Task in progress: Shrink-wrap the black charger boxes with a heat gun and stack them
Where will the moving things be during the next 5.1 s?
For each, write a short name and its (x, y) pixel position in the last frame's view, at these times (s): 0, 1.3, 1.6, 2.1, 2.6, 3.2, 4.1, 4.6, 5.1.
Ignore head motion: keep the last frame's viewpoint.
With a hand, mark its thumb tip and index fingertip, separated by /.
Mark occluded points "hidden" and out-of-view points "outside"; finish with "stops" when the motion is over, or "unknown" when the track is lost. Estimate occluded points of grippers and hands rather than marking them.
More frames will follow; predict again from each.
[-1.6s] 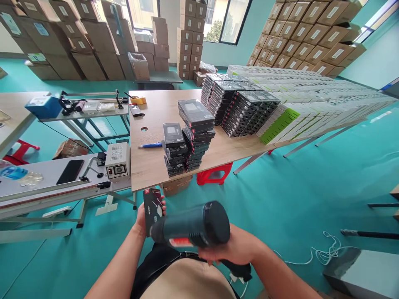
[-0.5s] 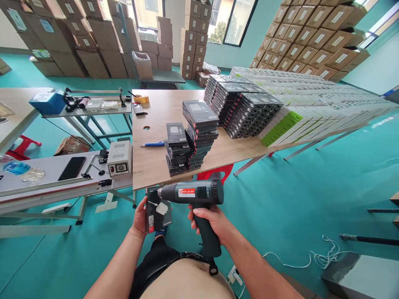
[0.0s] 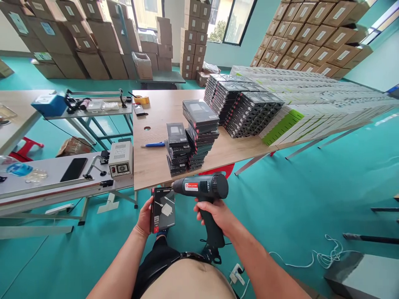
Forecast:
black charger box: (163, 209) (161, 212) (160, 209) (153, 200) (154, 199) (155, 197) (149, 200) (159, 197) (164, 203)
heat gun with red label: (201, 187) (185, 201) (197, 198) (197, 206) (203, 195) (216, 196) (215, 202) (215, 204) (217, 198)
left hand: (154, 198)/(166, 197) (157, 196)/(168, 197) (153, 196)/(167, 197) (141, 192)/(152, 189) (140, 193)/(154, 190) (145, 195)/(150, 187) (140, 202)/(144, 190) (152, 206)/(152, 194) (153, 210)/(152, 197)
right hand: (195, 205)/(192, 203) (192, 224)/(189, 222) (202, 218)/(200, 216) (204, 225)/(198, 221) (200, 218)/(196, 214) (216, 215)/(209, 212) (219, 227)/(211, 222) (218, 225)/(210, 220) (222, 217)/(215, 215)

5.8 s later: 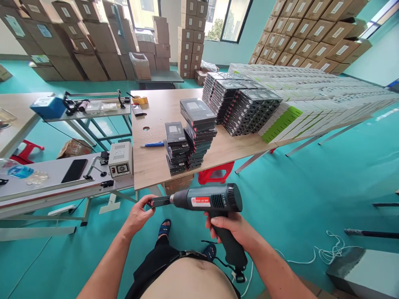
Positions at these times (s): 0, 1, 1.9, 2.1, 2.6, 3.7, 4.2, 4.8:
black charger box: (160, 202) (151, 212) (159, 215) (157, 213) (160, 204) (170, 203) (159, 205) (165, 202)
heat gun with red label: (209, 199) (214, 220) (192, 190) (194, 212) (238, 210) (217, 198) (196, 208) (213, 200)
left hand: (155, 209)/(156, 198) (145, 198)/(163, 197) (151, 200)/(167, 201) (150, 199)/(166, 198) (153, 196)/(161, 194) (166, 209)/(168, 200) (167, 207)/(168, 199) (162, 206)/(162, 198)
right hand: (217, 218)/(210, 215) (220, 245)/(214, 241) (195, 214)/(193, 213) (205, 230)/(204, 230) (237, 221)/(232, 221) (220, 218)/(214, 215) (204, 228)/(200, 228) (216, 216)/(211, 213)

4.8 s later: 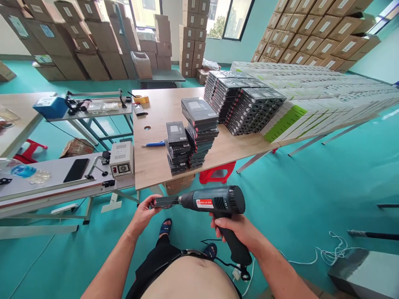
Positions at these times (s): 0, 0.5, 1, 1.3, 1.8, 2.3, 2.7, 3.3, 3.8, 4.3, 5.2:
black charger box: (164, 202) (155, 213) (159, 220) (168, 205) (169, 207) (161, 208) (158, 205) (139, 226) (134, 226) (143, 206) hidden
heat gun with red label: (213, 200) (196, 225) (228, 208) (234, 203) (218, 196) (196, 210) (200, 202) (217, 215) (240, 215) (240, 220) (199, 225)
left hand: (161, 206)/(162, 199) (154, 201)/(164, 198) (156, 207)/(165, 209) (164, 213)/(170, 202) (163, 220)/(171, 202) (164, 219)/(169, 202) (156, 212)/(158, 199) (137, 204)/(151, 203) (150, 204)/(151, 201) (142, 197)/(146, 196) unknown
right hand: (216, 217)/(211, 214) (207, 251)/(204, 251) (231, 226)/(225, 223) (238, 220)/(230, 219) (224, 216)/(216, 213) (207, 232)/(202, 229) (206, 223)/(202, 221) (229, 238)/(218, 235) (240, 229)/(235, 227) (239, 236)/(234, 234) (207, 249)/(205, 247)

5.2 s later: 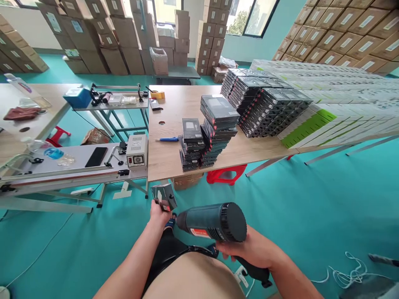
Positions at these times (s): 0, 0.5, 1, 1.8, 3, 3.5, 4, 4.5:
black charger box: hidden hidden hidden (159, 203) (149, 199) (161, 199) (161, 201) (161, 203)
heat gun with red label: (212, 223) (213, 209) (220, 212) (205, 190) (217, 210) (232, 202) (207, 199) (194, 195)
right hand: (219, 247)/(217, 245) (217, 237)/(211, 237) (224, 238)/(218, 238) (213, 217)/(207, 214) (231, 235)/(219, 228) (238, 221)/(228, 219) (211, 227)/(208, 226) (199, 219)/(195, 216)

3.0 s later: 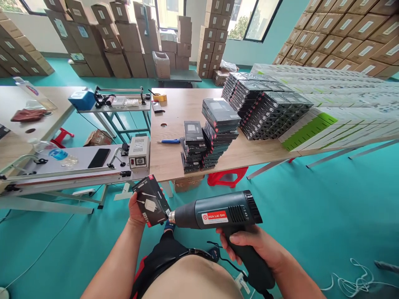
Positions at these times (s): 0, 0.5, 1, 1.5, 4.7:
black charger box: (152, 200) (163, 200) (163, 203) (163, 205) (177, 211)
heat gun with red label: (219, 212) (234, 204) (209, 201) (196, 197) (207, 190)
left hand: (137, 193)/(154, 184) (151, 188)/(171, 184) (155, 189)/(172, 187) (155, 191)/(168, 189) (165, 196)/(179, 198)
right hand: (233, 237)/(221, 230) (240, 223)/(230, 221) (213, 229)/(210, 227) (201, 221)/(197, 218) (213, 211)/(207, 208)

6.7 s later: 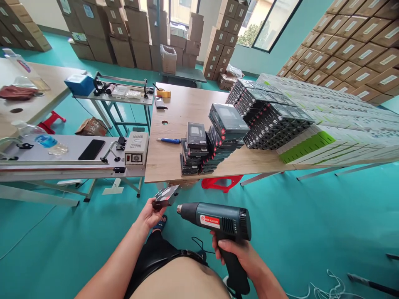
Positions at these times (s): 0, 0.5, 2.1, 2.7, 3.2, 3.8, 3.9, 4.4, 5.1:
black charger box: hidden hidden (275, 281) outside (289, 287) (194, 214) (179, 205) (167, 184) (174, 171)
heat gun with red label: (217, 219) (219, 205) hidden hidden hidden hidden hidden hidden hidden
right hand: (220, 243)/(211, 236) (223, 224)/(215, 219) unknown

